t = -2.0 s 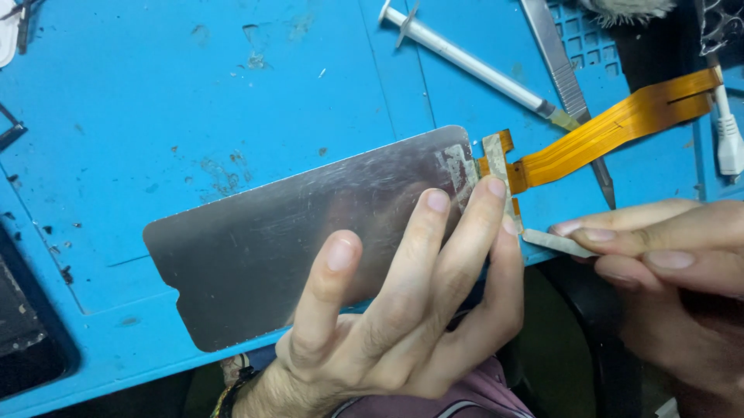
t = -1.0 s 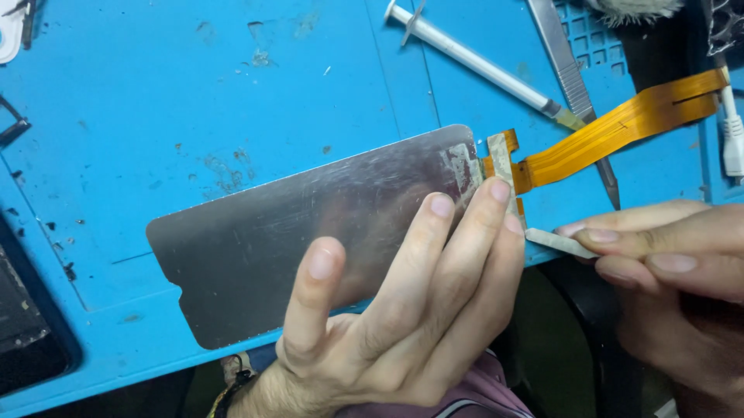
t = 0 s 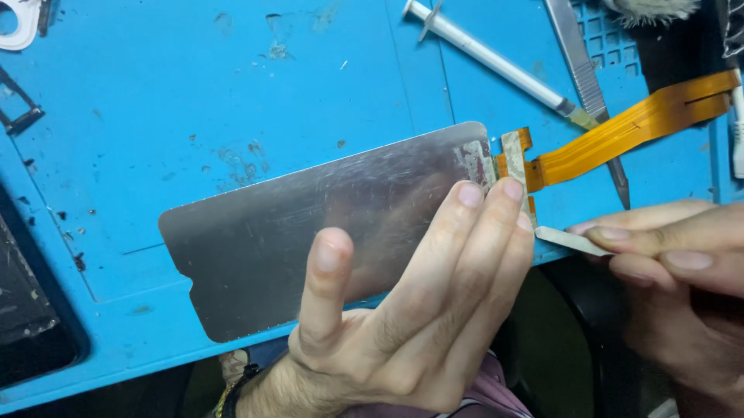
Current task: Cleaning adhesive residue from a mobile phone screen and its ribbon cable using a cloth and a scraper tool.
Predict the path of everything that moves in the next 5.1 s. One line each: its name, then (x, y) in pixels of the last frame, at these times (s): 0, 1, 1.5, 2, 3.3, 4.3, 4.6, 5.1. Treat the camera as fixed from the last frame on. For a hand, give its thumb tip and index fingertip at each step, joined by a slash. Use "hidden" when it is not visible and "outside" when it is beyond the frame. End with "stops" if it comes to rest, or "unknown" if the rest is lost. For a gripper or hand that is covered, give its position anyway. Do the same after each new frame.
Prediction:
double-ended metal scraper: (680, 267) (677, 262) (679, 261) (678, 259) (680, 262) (677, 261) (671, 263) (666, 258)
left hand: (520, 233)/(526, 205) (521, 244)/(524, 204) (522, 248)/(529, 204) (522, 243)/(531, 204) (522, 243)/(529, 203) (520, 241)/(525, 201) (514, 247)/(521, 203) (508, 230)/(507, 220)
right hand: (627, 250)/(607, 248) (623, 244)/(593, 244) (611, 234)/(599, 240) (611, 233)/(598, 242) (624, 244)/(598, 240) (620, 240)/(593, 239) (608, 231)/(598, 249) (596, 216)/(604, 245)

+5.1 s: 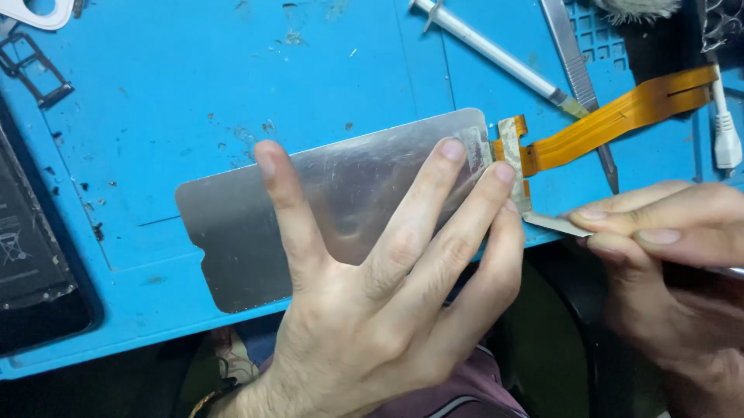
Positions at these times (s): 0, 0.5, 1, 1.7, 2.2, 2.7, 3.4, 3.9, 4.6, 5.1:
double-ended metal scraper: (660, 248) (662, 252) (653, 252) (651, 254) (655, 251) (657, 250) (659, 254) (695, 282) (669, 234) outside
left hand: (513, 210)/(512, 201) (489, 241)/(512, 186) (494, 237)/(506, 186) (491, 241)/(506, 186) (481, 246)/(507, 181) (481, 245)/(507, 190) (474, 244)/(502, 184) (506, 269)/(524, 216) (484, 302)/(506, 285) (487, 306)/(530, 264)
right hand: (594, 209)/(602, 236) (603, 226)/(590, 227) (595, 219)/(607, 249) (599, 241)/(620, 255) (595, 231)/(605, 255) (600, 226)/(597, 241) (602, 216)/(600, 226) (638, 231)/(635, 250) (588, 200)/(584, 200) outside

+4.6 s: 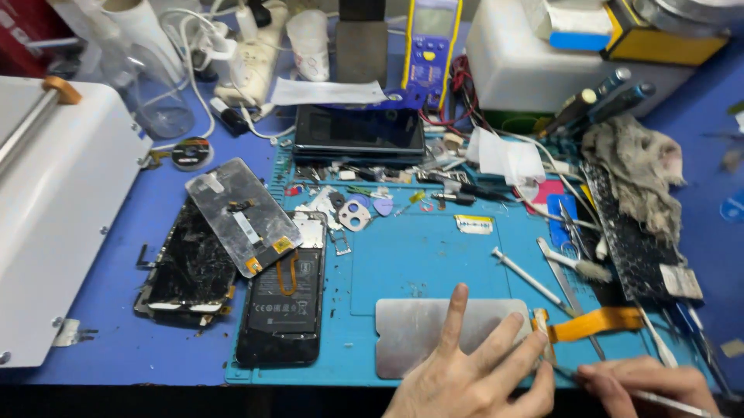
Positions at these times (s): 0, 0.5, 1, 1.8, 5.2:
double-ended metal scraper: (645, 396) (606, 276) (426, 264) stops
left hand: (534, 370)/(544, 362) (535, 379)/(555, 363) (530, 383)/(557, 358) (530, 371)/(552, 354) (518, 369)/(530, 363)
right hand: (594, 372)/(592, 372) (628, 294)/(611, 273) (485, 267)/(487, 254) (648, 301)/(673, 259) unknown

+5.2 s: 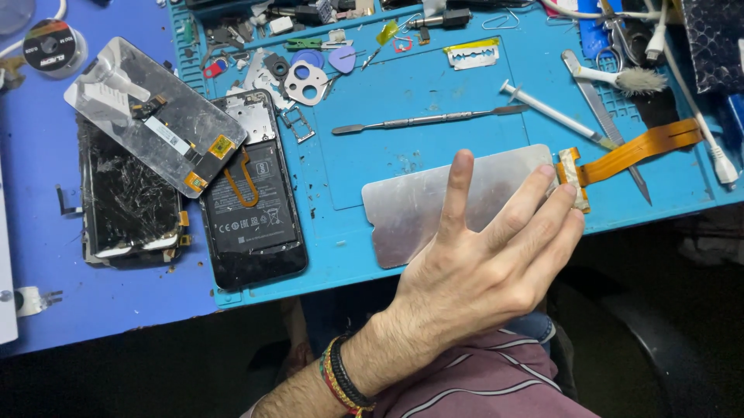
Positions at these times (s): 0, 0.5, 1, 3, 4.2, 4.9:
left hand: (559, 221)/(574, 211) (559, 219)/(574, 210) (568, 226)/(592, 205) (590, 209)/(597, 194) (605, 223)/(608, 220) (530, 338)/(510, 333)

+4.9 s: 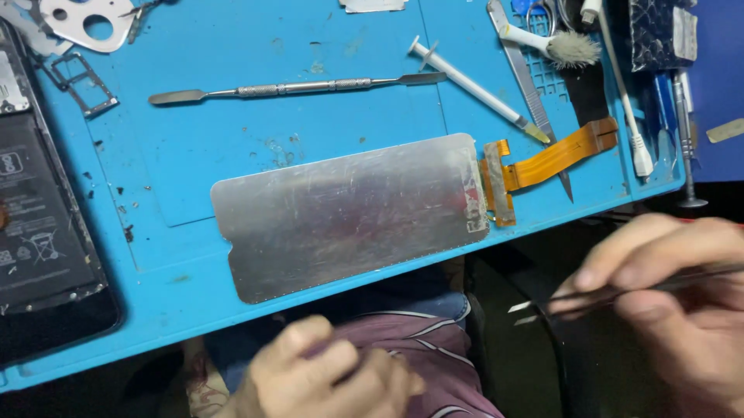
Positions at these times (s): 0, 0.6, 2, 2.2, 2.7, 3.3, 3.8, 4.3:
black tweezers: (651, 287) (630, 189) (614, 207) (609, 202) (606, 202) (606, 197) (606, 193) (594, 179)
left hand: (418, 370)/(396, 367) (515, 312)/(517, 265) (499, 239)/(500, 221) (498, 230)/(499, 220) (499, 217)/(500, 216) (492, 221)/(495, 211) (496, 229)/(500, 212) (488, 234)/(499, 212)
right hand: (644, 295)/(629, 276) (605, 198)/(645, 166) (590, 213)/(580, 199) (590, 206)/(587, 194) (595, 201)/(587, 204) (581, 194)/(573, 200) (572, 197)/(557, 194) (582, 172)/(569, 171)

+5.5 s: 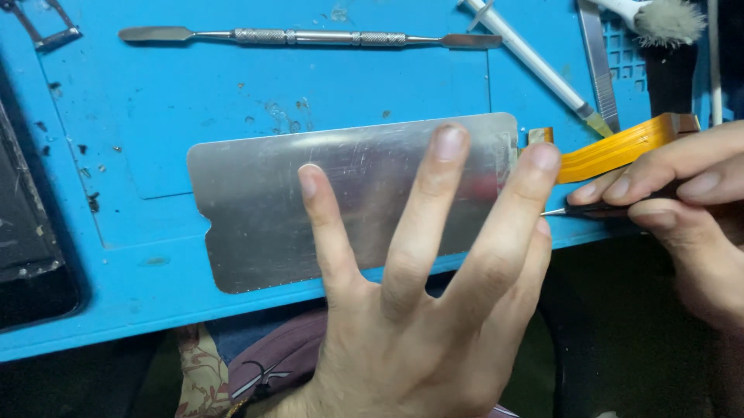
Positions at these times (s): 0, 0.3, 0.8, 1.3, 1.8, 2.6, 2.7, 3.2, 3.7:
black tweezers: (668, 202) (670, 192) (664, 202) (664, 198) (668, 190) (670, 159) (669, 152) (683, 108) (699, 57)
grey adhesive tape strip: (537, 137) (537, 137) (537, 137) (537, 137) (537, 163) (537, 156) (537, 153) (539, 140) (545, 105)
left hand: (540, 212)/(546, 200) (539, 228)/(540, 213) (530, 234)/(536, 200) (528, 230)/(535, 206) (533, 249)/(539, 212) (534, 284)/(542, 216) (537, 282)/(545, 217) (536, 282)/(549, 219) (540, 280)/(549, 224)
right hand: (647, 190)/(624, 185) (652, 189)/(633, 177) (637, 200)/(604, 198) (630, 185)/(605, 184) (641, 169)/(638, 170) (641, 136)/(605, 137) (636, 123)/(609, 132) (651, 77)/(607, 92) (676, 32)/(641, 47)

